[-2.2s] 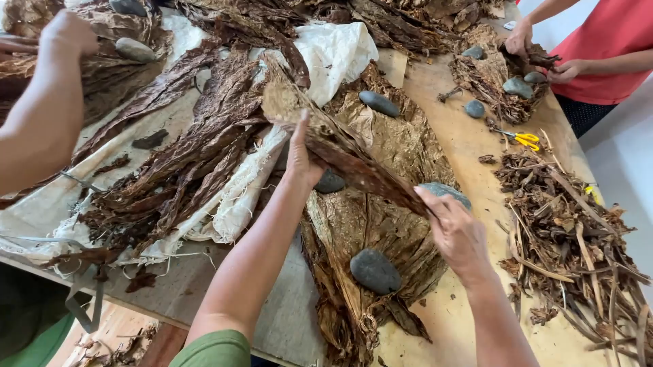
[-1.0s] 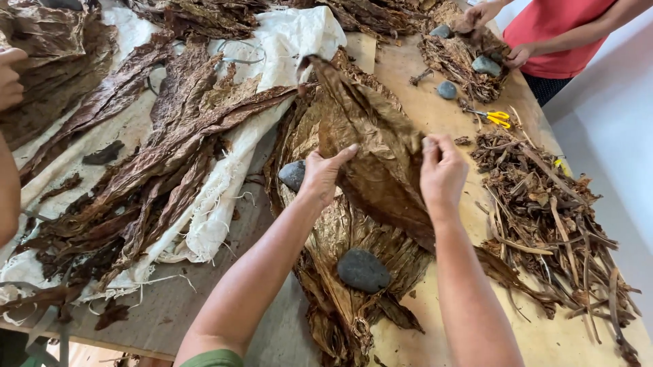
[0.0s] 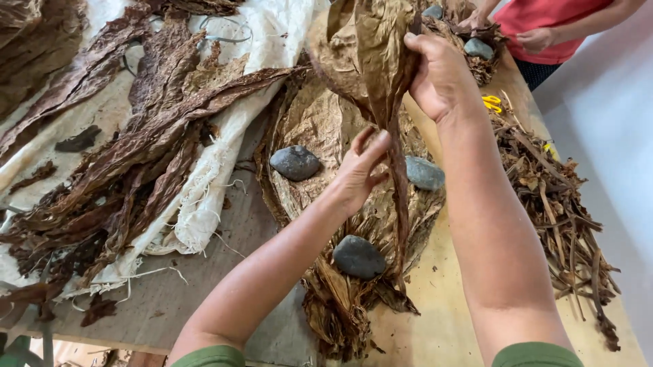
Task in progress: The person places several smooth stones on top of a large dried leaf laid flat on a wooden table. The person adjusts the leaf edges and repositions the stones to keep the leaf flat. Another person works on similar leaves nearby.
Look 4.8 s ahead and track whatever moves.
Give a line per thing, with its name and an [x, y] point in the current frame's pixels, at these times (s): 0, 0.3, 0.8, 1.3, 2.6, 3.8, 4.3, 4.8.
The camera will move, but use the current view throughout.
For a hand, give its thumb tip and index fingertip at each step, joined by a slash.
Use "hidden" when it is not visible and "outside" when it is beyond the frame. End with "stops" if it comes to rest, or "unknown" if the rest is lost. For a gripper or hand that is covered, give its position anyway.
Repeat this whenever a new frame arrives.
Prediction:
large dried tobacco leaf: [369, 66] [368, 73] [387, 87] [370, 109] [352, 134] [352, 157] [359, 173] [347, 166]
left hand: [386, 138]/[373, 126] [376, 132]/[381, 131] [323, 123]/[332, 127] [365, 146]/[349, 146] [338, 158]/[325, 142] [299, 175]/[300, 148] [307, 180]/[300, 175] [314, 163]/[310, 162]
right hand: [407, 39]/[410, 40] [406, 13]/outside [457, 18]/[457, 33] [404, 40]/[421, 34] [397, 161]/[398, 163] [404, 182]/[400, 180] [401, 216]/[411, 207] [385, 168]/[384, 168]

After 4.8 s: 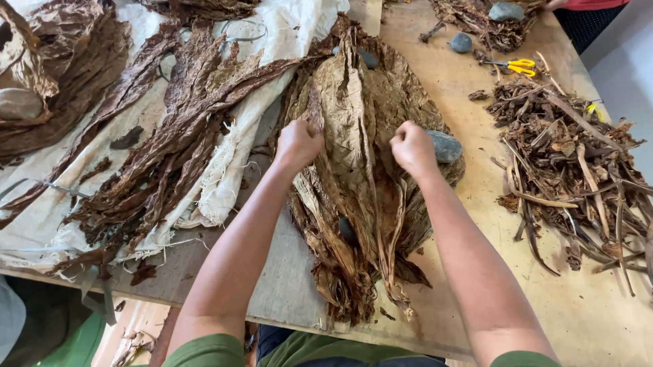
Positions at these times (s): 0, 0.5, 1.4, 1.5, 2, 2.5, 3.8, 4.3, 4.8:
large dried tobacco leaf: [354, 143] [349, 137] [368, 150] [374, 157] [376, 165] [369, 145] [368, 159] [377, 135] [372, 100]
left hand: [322, 142]/[319, 142] [317, 135]/[311, 133] [287, 134]/[287, 140] [296, 151]/[296, 157] [310, 113]/[297, 138] [281, 106]/[277, 105] [301, 94]/[291, 90] [289, 93]/[288, 84] [298, 24]/[254, 31]
right hand: [391, 141]/[392, 142] [376, 145]/[390, 148] [438, 138]/[443, 134] [447, 146]/[452, 141] [422, 115]/[425, 119] [448, 95]/[452, 88] [391, 99]/[399, 102] [440, 79]/[443, 82] [435, 21]/[447, 42]

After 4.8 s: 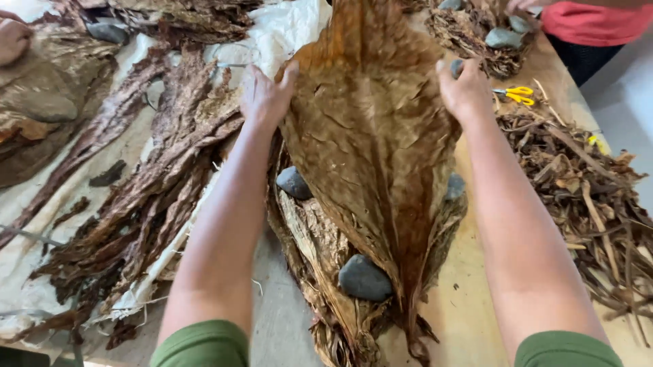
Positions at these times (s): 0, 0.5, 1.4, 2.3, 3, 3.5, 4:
large dried tobacco leaf: [372, 133] [361, 167] [344, 186] [352, 203] [355, 212] [352, 201] [352, 201]
large dark gray stone: [364, 278] [364, 278] [364, 278] [447, 262] [364, 284] [346, 294] [338, 301]
left hand: [295, 61]/[246, 64] [334, 201]/[316, 208] [310, 281]/[324, 263] [356, 292]/[365, 278] [336, 328]/[363, 313] [329, 353]/[344, 324] [339, 309]/[345, 283]
right hand: [441, 60]/[453, 79] [417, 211]/[433, 225] [405, 279]/[399, 264] [460, 282]/[442, 240] [351, 311]/[353, 256] [341, 320]/[332, 270] [337, 324]/[338, 273]

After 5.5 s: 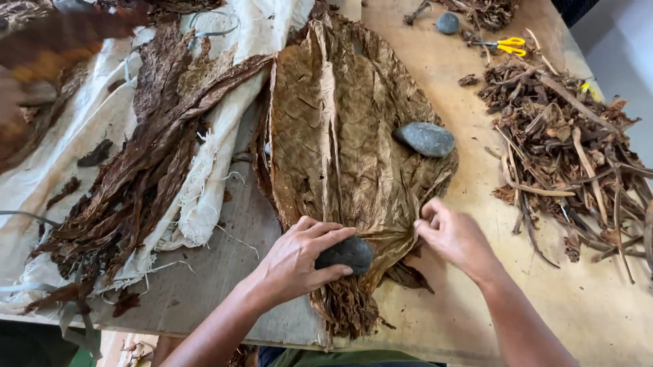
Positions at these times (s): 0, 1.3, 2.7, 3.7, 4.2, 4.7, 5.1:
large dried tobacco leaf: [342, 148] [337, 142] [339, 145] [346, 142] [358, 141] [350, 143] [357, 143]
rounded gray stone: hidden hidden [274, 144] [249, 184] [238, 201] stops
left hand: [351, 271]/[354, 229] [265, 175]/[263, 153] [283, 155]/[282, 132] [262, 207]/[226, 183] [298, 139]/[290, 143] [253, 146]/[255, 143] [374, 164]/[359, 121]
right hand: [417, 229]/[420, 225] [398, 119]/[401, 104] [383, 132]/[387, 139] [402, 119]/[405, 122] [422, 114]/[420, 116] [419, 137]/[425, 139] [423, 158]/[432, 141]

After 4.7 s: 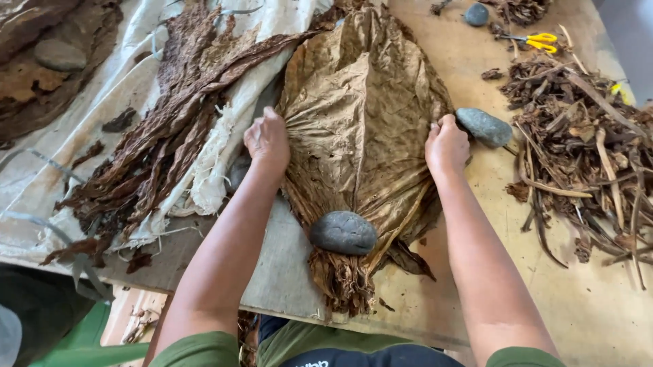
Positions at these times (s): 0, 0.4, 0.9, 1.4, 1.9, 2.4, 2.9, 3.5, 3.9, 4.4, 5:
left hand: [269, 124]/[270, 122] [386, 148]/[375, 104] [379, 148]/[365, 110] [377, 150]/[364, 112] [374, 150]/[360, 112] [373, 149]/[361, 112] [373, 150]/[361, 115] [372, 149]/[360, 113] [373, 150]/[361, 113] [373, 147]/[362, 115] [383, 155]/[365, 110]
right hand: [435, 127]/[441, 129] [437, 146]/[447, 131] [432, 185]/[450, 154] [439, 209]/[441, 184] [426, 105]/[429, 109] [454, 106]/[453, 109] [446, 121]/[452, 120] [448, 91]/[445, 97] [440, 108]/[443, 107] [383, 119]/[400, 105] [396, 137]/[407, 116]

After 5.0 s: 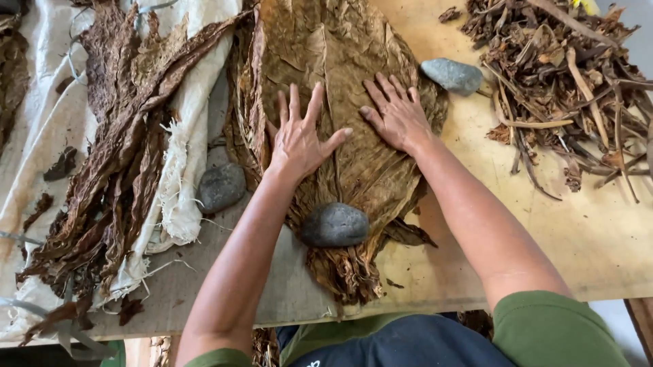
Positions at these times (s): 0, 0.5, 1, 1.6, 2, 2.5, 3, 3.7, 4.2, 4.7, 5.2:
large dried tobacco leaf: [335, 107] [335, 107] [335, 107] [335, 107] [335, 107] [337, 94] [328, 125] [327, 103] [337, 93] [331, 100] [330, 95]
oblong blue-gray stone: [452, 75] [452, 75] [450, 64] [391, 83] [399, 82] stops
rounded gray stone: [220, 188] [220, 188] [220, 188] [220, 188] [220, 188] [209, 192] [215, 51] [259, 129] [264, 137] stops
left hand: [349, 131]/[319, 86] [390, 186]/[382, 121] [413, 170]/[403, 120] [392, 143]/[386, 113] [303, 123]/[269, 91] [272, 135]/[253, 120] [236, 124]/[238, 127] [226, 141]/[227, 142] [249, 65]/[235, 80] [231, 65]/[225, 71] [242, 78]/[234, 97]
right hand: [360, 108]/[366, 81] [434, 57]/[441, 42] [442, 82]/[470, 54] [395, 96]/[399, 66] [382, 86]/[389, 62] [221, 222]/[204, 181] [213, 111]/[196, 42] [261, 150]/[252, 114] [268, 155]/[248, 113] stops

